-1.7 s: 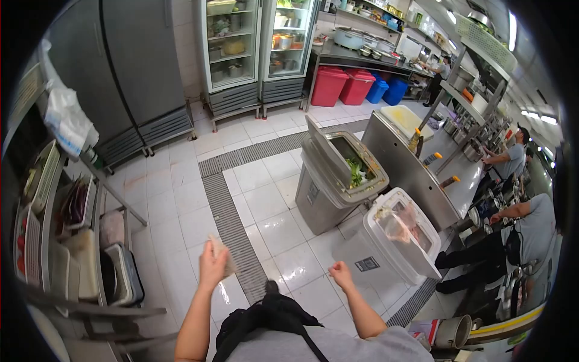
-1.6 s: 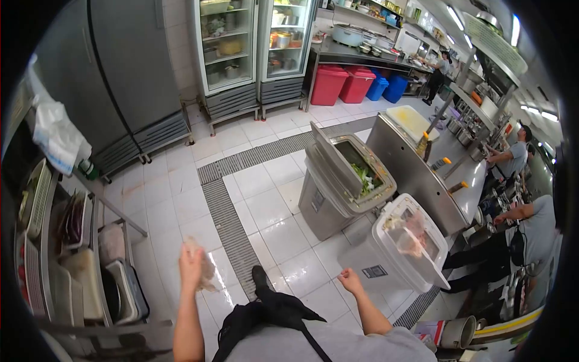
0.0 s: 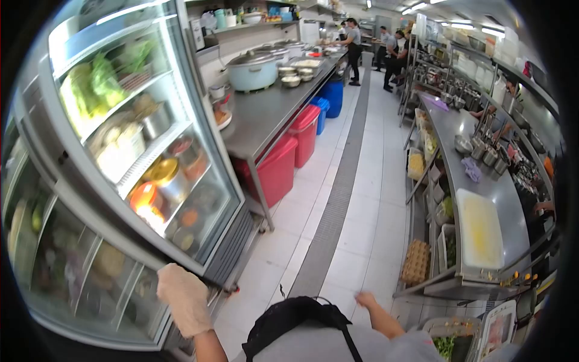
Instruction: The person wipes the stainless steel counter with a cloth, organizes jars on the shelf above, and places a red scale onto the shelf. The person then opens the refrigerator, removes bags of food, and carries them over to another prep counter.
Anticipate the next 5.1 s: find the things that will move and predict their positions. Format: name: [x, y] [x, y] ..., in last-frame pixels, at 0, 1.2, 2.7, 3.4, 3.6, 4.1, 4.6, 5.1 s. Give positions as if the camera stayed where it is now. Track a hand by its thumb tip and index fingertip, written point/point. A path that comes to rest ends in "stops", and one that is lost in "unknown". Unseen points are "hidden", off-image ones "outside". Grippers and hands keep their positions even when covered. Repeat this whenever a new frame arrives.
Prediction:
beige cloth: [185, 297] [268, 106] [252, 101] [263, 95] [263, 95] [267, 91] [268, 89] [265, 73]
light blue rice cooker: [252, 76] [252, 76] [252, 76] [252, 76] [252, 76] [252, 76] [252, 76] [263, 81]
left hand: [191, 279]/[188, 282] [265, 97]/[264, 101] [254, 96]/[247, 97] [266, 90]/[261, 91] [267, 90]/[263, 91] [268, 86]/[267, 87] [266, 83]/[267, 87] [258, 69]/[255, 72]
right hand: [354, 297]/[356, 300] [384, 162]/[385, 166] [251, 43]/[250, 42] [251, 51]/[249, 51] [251, 51]/[249, 51] [248, 54]/[246, 54] [277, 65]/[271, 61] [271, 55]/[269, 58]

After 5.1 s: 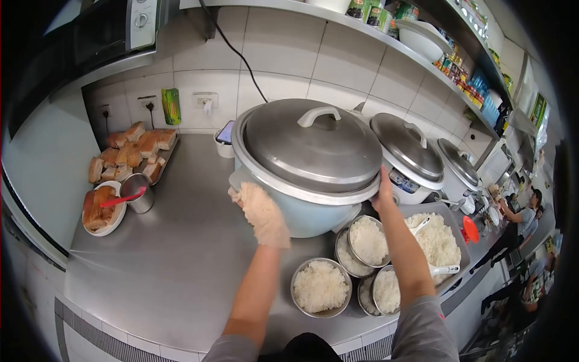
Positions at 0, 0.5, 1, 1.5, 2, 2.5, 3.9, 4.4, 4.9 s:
beige cloth: [263, 215] [236, 186] [230, 187] [266, 326] outside outside [249, 207] [315, 319] [451, 336]
light blue rice cooker: [303, 206] [284, 196] [285, 193] [296, 189] [296, 189] [296, 189] [299, 191] [307, 177] [307, 177]
left hand: [256, 188]/[247, 189] [234, 145]/[247, 143] [233, 145]/[242, 144] [261, 299]/[258, 289] [316, 346]/[312, 337] outside/[258, 359] [258, 163]/[261, 163] [312, 285]/[313, 280] [461, 317]/[456, 315]
right hand: [381, 168]/[372, 169] [350, 175]/[353, 171] [369, 177]/[386, 169] [382, 153]/[384, 152] [409, 178]/[410, 173] [413, 185]/[417, 176] [359, 142]/[366, 133] [402, 210]/[401, 193] [490, 284]/[490, 282]

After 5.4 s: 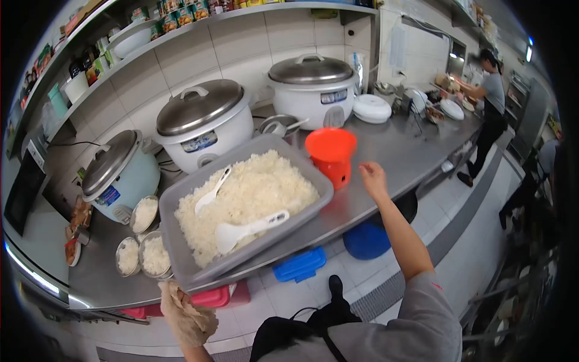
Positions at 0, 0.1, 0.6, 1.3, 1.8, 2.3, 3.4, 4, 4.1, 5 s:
beige cloth: [188, 317] [198, 296] [278, 192] [266, 181] [268, 161] [265, 171] [261, 228] [259, 219] [258, 221] [261, 231]
steel rice cooker lid: [199, 106] [199, 106] [199, 106] [199, 106] [199, 106] [199, 106] [196, 111] [193, 87] [197, 99] [196, 110]
left hand: [161, 283]/[170, 288] [172, 265]/[182, 270] [247, 171]/[255, 172] [251, 182]/[262, 177] [259, 167]/[273, 157] [255, 174]/[269, 169] [245, 217]/[250, 215] [235, 218]/[245, 207] [235, 220]/[245, 209] [231, 215]/[242, 211]
right hand: [359, 168]/[360, 164] [357, 136]/[357, 132] [261, 97]/[262, 97] [274, 75]/[269, 71] [301, 54]/[301, 52] [302, 46]/[303, 44] [193, 90]/[197, 87] [195, 62]/[202, 62] [194, 76]/[201, 76] [218, 104]/[211, 100]

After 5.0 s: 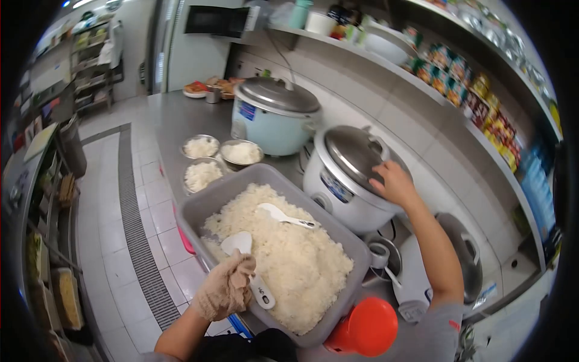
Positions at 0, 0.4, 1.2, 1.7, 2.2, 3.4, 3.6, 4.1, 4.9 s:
beige cloth: [226, 288] [160, 218] [269, 89] [249, 81] [321, 131] [291, 185] [275, 173] [279, 169] [287, 163]
steel bowl of rice: [200, 147] [200, 147] [200, 147] [200, 147] [200, 147] [201, 148] [200, 148] [180, 115] [186, 113]
stacked steel bowls of rice: [241, 154] [241, 154] [241, 154] [241, 154] [241, 154] [241, 154] [241, 154] [241, 154] [208, 149]
left hand: [237, 251]/[243, 263] [167, 197]/[166, 183] [130, 166]/[132, 161] [148, 139]/[151, 136] [156, 139]/[159, 137] [186, 142]/[188, 144] [186, 144]/[188, 144] [167, 118]/[168, 118] [192, 143]/[195, 145]
right hand: [372, 183]/[373, 172] [174, 192]/[165, 194] [271, 76]/[277, 74] [247, 87]/[249, 82] [321, 121]/[322, 122] [287, 180]/[288, 178] [273, 174]/[273, 173] [258, 157]/[258, 159] [288, 161]/[301, 163]

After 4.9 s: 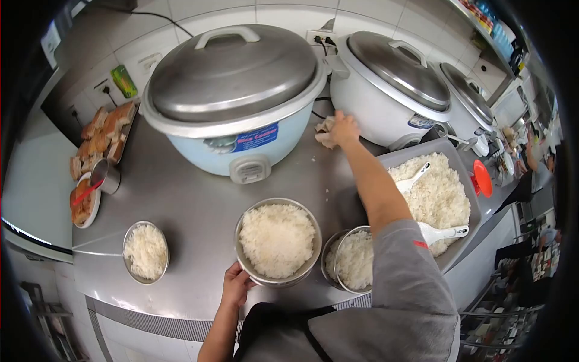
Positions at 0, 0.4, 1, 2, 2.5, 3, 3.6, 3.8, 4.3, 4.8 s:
beige cloth: [326, 132] [319, 128] [311, 108] [286, 172] [218, 184] [200, 180] [307, 319] [310, 324] [205, 271] [362, 330]
stacked steel bowls of rice: [278, 242] [259, 255] [215, 294] [174, 315] [159, 323] [160, 325] [199, 243] [202, 215] [195, 207] [195, 207]
left hand: [250, 267]/[253, 262] [244, 289]/[243, 283] [218, 330]/[214, 319] [174, 340]/[173, 332] [160, 346]/[158, 335] [161, 348]/[160, 337] [182, 275]/[182, 268] [185, 248]/[181, 249] [265, 279]/[271, 269] [322, 255]/[326, 248]
right hand: [330, 130]/[339, 118] [310, 130]/[314, 120] [299, 121]/[298, 114] [277, 188]/[280, 173] [202, 190]/[208, 172] [197, 195]/[194, 189] [317, 335]/[311, 328] [300, 338]/[296, 329] [209, 289]/[206, 272] [348, 343]/[355, 331]

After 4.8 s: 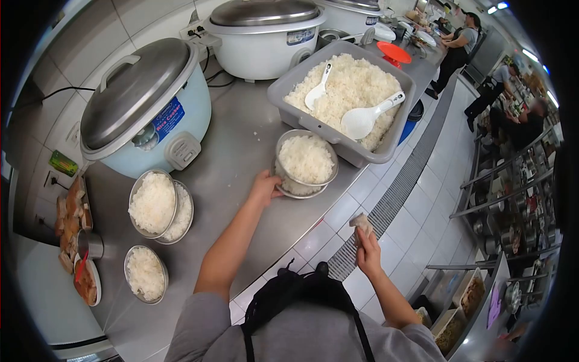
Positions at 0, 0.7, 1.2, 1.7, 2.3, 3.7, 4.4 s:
beige cloth: [362, 224] [215, 182] [276, 145] [360, 210] [251, 171] [416, 123] [403, 138]
stacked steel bowls of rice: [305, 163] [183, 310] [184, 298] [189, 273] [195, 266] [200, 249] [200, 249]
gray plastic tub of rice: [344, 98] [344, 98] [344, 98] [344, 98] [344, 98] [344, 111] [310, 134]
left hand: [278, 180]/[279, 174] [176, 330]/[176, 317] [181, 319]/[180, 309] [181, 294]/[182, 284] [196, 289]/[193, 280] [308, 159]/[303, 158] [235, 201]/[220, 199]
right hand: [360, 246]/[355, 228] [208, 194]/[206, 180] [271, 148]/[278, 136] [353, 230]/[347, 215] [259, 191]/[256, 176] [415, 100]/[412, 101] [396, 114]/[394, 114]

